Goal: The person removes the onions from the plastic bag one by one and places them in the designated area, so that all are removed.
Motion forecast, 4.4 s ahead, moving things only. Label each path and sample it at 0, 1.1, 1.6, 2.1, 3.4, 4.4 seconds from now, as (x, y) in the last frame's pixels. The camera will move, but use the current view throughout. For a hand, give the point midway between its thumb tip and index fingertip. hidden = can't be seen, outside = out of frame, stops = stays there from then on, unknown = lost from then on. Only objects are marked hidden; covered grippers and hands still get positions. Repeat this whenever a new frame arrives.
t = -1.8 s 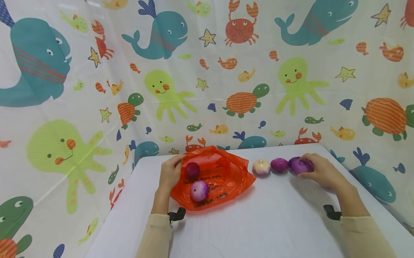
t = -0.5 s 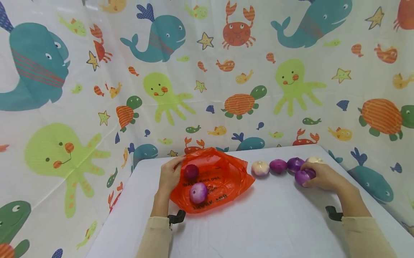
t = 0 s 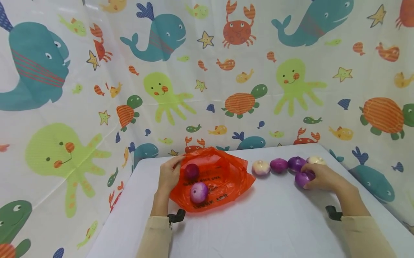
right hand: (300, 181) (299, 175) (280, 163) (260, 161) (218, 167) (206, 173)

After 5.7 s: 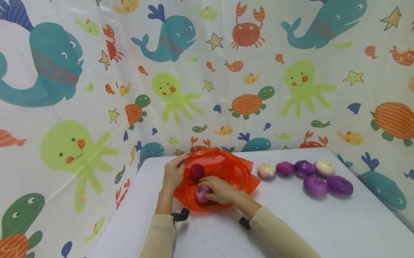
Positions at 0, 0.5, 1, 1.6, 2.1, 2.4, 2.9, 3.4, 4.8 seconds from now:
pale purple and white onion: (204, 195) (204, 195) (206, 185) (214, 176) (223, 169) (228, 165) (239, 163) (252, 161) (279, 168)
right hand: (195, 194) (195, 196) (197, 188) (207, 179) (215, 172) (221, 168) (232, 165) (244, 164) (273, 168)

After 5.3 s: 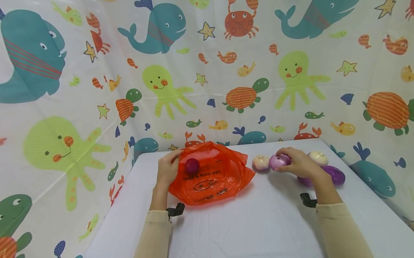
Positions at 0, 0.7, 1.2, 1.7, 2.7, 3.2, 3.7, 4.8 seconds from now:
pale purple and white onion: (280, 163) (284, 172) stops
right hand: (272, 163) (277, 174) (277, 177) (281, 177) (258, 154) (238, 158) (220, 162) (197, 168)

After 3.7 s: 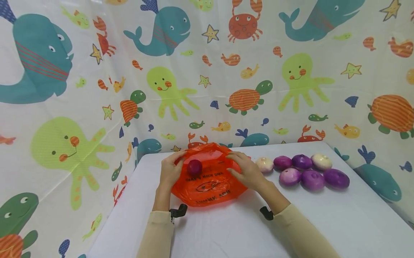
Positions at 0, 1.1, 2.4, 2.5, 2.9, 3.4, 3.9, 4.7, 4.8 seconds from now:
small dark purple onion: (195, 168) (195, 168) (195, 168) (195, 168) (194, 168) (195, 168) (200, 170) (203, 171) (206, 171)
right hand: (223, 164) (200, 169) (188, 169) (187, 170) (187, 172) (190, 174) (192, 178) (195, 172) (197, 172)

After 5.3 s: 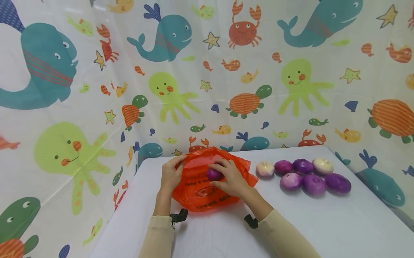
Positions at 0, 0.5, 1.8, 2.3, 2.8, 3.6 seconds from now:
small dark purple onion: (215, 173) (222, 167) (253, 156) (262, 158) (266, 163) (270, 179)
right hand: (205, 175) (213, 169) (244, 157) (254, 159) (258, 165) (263, 182)

